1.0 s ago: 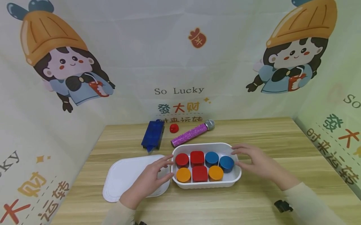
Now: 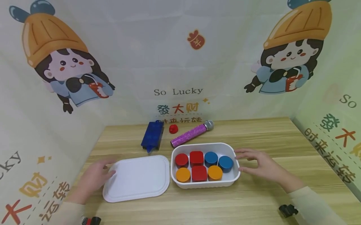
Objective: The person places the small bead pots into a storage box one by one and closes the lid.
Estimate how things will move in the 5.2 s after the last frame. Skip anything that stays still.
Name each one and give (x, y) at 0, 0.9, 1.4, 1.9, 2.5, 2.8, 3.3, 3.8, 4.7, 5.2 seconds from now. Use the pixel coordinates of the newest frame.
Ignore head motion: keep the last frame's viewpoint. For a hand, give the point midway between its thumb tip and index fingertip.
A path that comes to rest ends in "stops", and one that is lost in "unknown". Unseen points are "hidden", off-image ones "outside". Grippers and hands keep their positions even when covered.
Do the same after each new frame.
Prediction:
white plastic box lid: (137, 178) (137, 178) (134, 178) (129, 169) (144, 159) (159, 155) (177, 156) (189, 162) (194, 161) (196, 147)
left hand: (117, 163) (111, 170) (109, 166) (102, 160) (114, 150) (128, 146) (143, 148) (153, 151) (154, 154) (156, 151)
right hand: (227, 160) (228, 160) (227, 160) (228, 160) (228, 160) (228, 160) (227, 160) (221, 154) (224, 154) (228, 148)

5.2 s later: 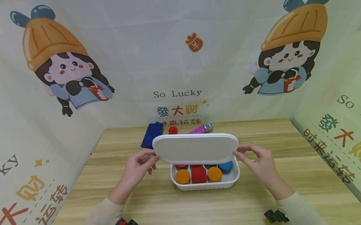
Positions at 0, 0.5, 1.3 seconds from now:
white plastic box lid: (195, 149) (200, 151) (204, 163)
left hand: (156, 153) (162, 152) (168, 161)

